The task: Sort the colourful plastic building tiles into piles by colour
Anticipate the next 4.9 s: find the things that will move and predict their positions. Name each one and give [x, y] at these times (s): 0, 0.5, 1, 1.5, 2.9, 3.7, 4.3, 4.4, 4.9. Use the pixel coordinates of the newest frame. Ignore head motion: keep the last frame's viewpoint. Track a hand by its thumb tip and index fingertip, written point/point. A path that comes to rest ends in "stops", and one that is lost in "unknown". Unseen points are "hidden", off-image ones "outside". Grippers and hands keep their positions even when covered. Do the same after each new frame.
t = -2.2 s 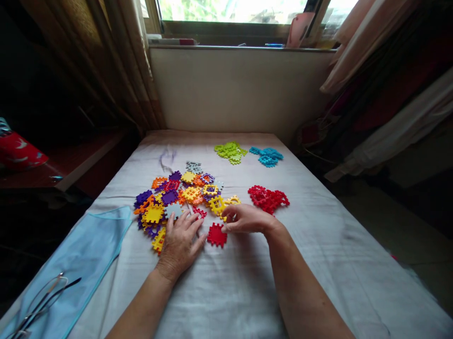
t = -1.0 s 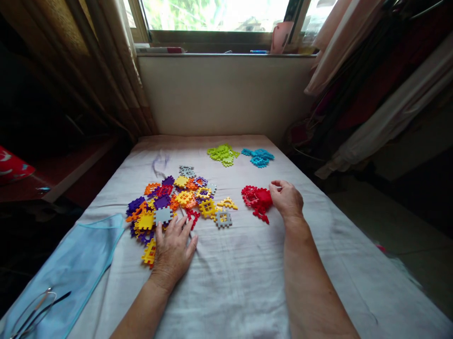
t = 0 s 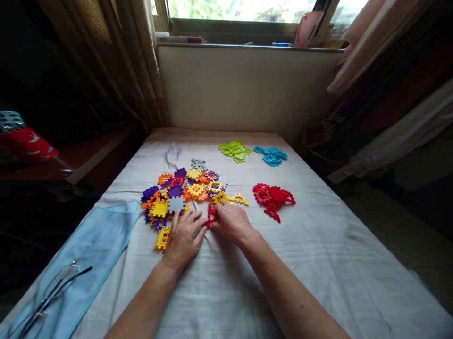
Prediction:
red triangle tile: [211, 217] [210, 212] [277, 188] hidden hidden hidden hidden hidden hidden
red window tile: [176, 183] [176, 183] [176, 183] [176, 183] [176, 183] [178, 181] [231, 197] [245, 190] [281, 190]
left hand: [204, 227]/[208, 221] [205, 228]/[210, 218] [203, 227]/[208, 220] [180, 215]/[185, 209] [199, 213]/[196, 201] [180, 185]/[182, 185] [210, 204]/[208, 188] [201, 212]/[198, 194] [181, 220]/[179, 205]
right hand: [212, 223]/[215, 215] [219, 213]/[214, 207] [280, 191]/[278, 185] [267, 185]/[265, 182] [239, 194]/[235, 195] [239, 194]/[235, 194] [237, 193]/[235, 193] [250, 186]/[249, 187] [272, 190]/[276, 185]

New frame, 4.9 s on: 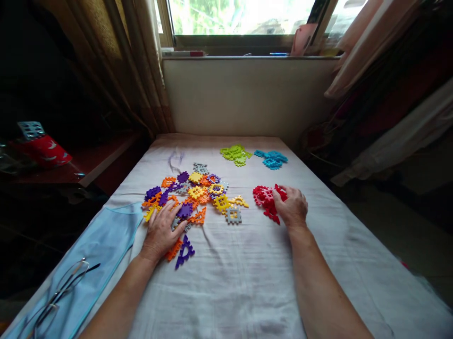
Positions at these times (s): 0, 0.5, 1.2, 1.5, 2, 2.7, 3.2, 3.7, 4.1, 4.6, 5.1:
pile of red tiles: [268, 200] [279, 186] [288, 179] [294, 179] [287, 178] [291, 181] stops
left hand: [183, 221]/[181, 206] [181, 221]/[181, 206] [182, 220]/[180, 207] [182, 220]/[180, 207] [183, 222]/[181, 207] [170, 217]/[163, 204] [186, 224]/[183, 206] [162, 216]/[165, 208] [165, 218]/[163, 207] [195, 242]/[185, 215] [185, 219]/[182, 204]
right hand: [272, 192]/[276, 187] [264, 192]/[261, 187] [275, 177]/[276, 170] [271, 179]/[268, 175] [285, 179]/[294, 174] [195, 201]/[197, 189] [233, 208]/[229, 201] [244, 218]/[241, 213] [237, 226]/[238, 218] [243, 228]/[239, 213] [224, 233]/[222, 215]

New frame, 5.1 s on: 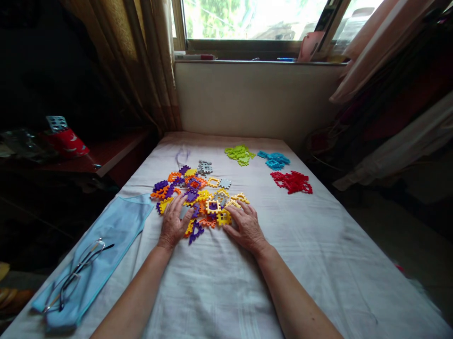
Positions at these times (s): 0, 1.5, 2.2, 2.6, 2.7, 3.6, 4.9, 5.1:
yellow square frame tile: [213, 206] [213, 206] [216, 206] [260, 196] [264, 200] hidden hidden hidden
yellow window tile: [184, 232] [184, 232] [184, 232] [184, 232] [184, 232] [184, 232] [248, 191] [267, 197]
left hand: [190, 209]/[187, 196] [169, 195]/[170, 188] [181, 198]/[182, 192] [196, 215]/[199, 206] [195, 215]/[198, 205] [179, 199]/[182, 195] [182, 202]/[186, 197] [186, 204]/[188, 198]
right hand: [225, 225]/[224, 208] [246, 208]/[245, 200] [216, 214]/[215, 199] [255, 199]/[259, 190] [261, 201]/[265, 194] [236, 202]/[235, 198] [255, 190]/[253, 191] [276, 192]/[275, 195]

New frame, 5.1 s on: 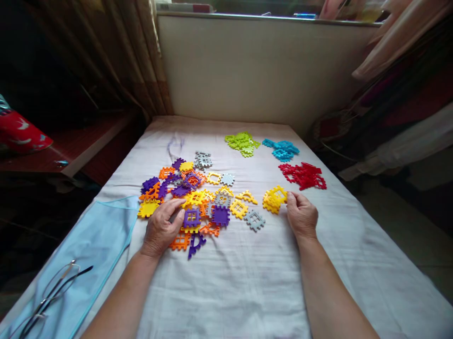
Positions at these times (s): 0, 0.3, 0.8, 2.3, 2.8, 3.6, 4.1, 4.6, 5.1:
solid yellow square tile: hidden hidden [199, 205] [280, 193] [277, 195] hidden hidden hidden hidden
yellow toothed tile: hidden hidden hidden hidden hidden hidden [202, 215] [276, 188] [273, 195]
left hand: [182, 211]/[185, 202] [183, 212]/[188, 204] [196, 219]/[204, 213] [180, 211]/[178, 199] [182, 216]/[178, 207] [179, 211]/[179, 209] [194, 215]/[193, 213] [206, 229]/[207, 212] [190, 216]/[193, 207]
right hand: [289, 192]/[285, 193] [288, 194]/[284, 195] [268, 197]/[264, 194] [291, 190]/[287, 189] [290, 192]/[286, 191] [274, 191]/[269, 188] [208, 223]/[207, 214] [282, 187]/[280, 184] [285, 190]/[284, 189]

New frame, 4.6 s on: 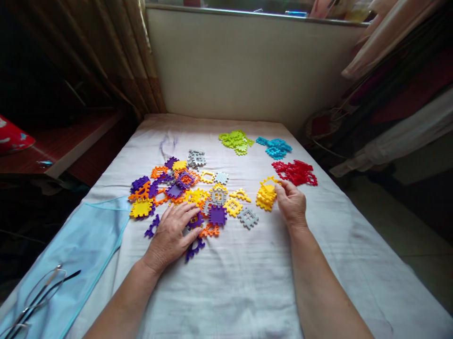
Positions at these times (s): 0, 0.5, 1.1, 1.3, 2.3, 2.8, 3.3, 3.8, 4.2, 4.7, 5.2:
yellow toothed tile: hidden hidden hidden hidden [173, 215] [207, 196] [271, 187] hidden hidden hidden hidden
pile of yellow tiles: [266, 197] [266, 197] [266, 197] [266, 197] [266, 197] [266, 197] [266, 197] [259, 185] [258, 177] [261, 181] [261, 181]
left hand: [199, 229]/[200, 212] [183, 216]/[186, 206] [177, 213]/[178, 203] [179, 214]/[179, 205] [150, 204]/[153, 199] [151, 205]/[155, 200] [153, 205]/[157, 200] [154, 205]/[157, 200] [155, 205]/[158, 201] [164, 208]/[168, 204] [210, 241]/[213, 219]
right hand: [275, 184]/[273, 182] [278, 188]/[277, 186] [227, 203]/[222, 202] [221, 206]/[217, 206] [175, 225]/[170, 217] [215, 199]/[211, 189] [269, 185]/[269, 180] [252, 189]/[254, 179] [249, 181]/[250, 175] [209, 223]/[205, 211] [235, 206]/[236, 201]

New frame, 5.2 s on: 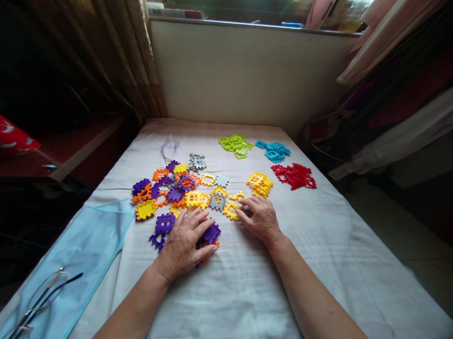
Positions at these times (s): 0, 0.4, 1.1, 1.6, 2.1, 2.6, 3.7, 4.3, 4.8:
yellow square frame tile: [231, 210] [233, 209] [246, 200] [246, 199] [271, 188] hidden hidden hidden hidden
yellow triangle tile: [238, 197] [238, 197] [238, 197] [238, 197] [238, 197] [238, 197] [258, 191] hidden hidden
grey square frame tile: [217, 202] [217, 202] [217, 202] [217, 202] [217, 202] [217, 202] [217, 202] [217, 202] [219, 214]
left hand: [211, 244]/[214, 221] [208, 238]/[211, 221] stops
right hand: [236, 209]/[236, 204] [232, 215]/[233, 202] [247, 205]/[249, 196] [245, 205]/[247, 195] [267, 191]/[275, 185] [258, 195]/[257, 190] [256, 193]/[261, 191] [220, 209]/[218, 196] [228, 203]/[226, 202]

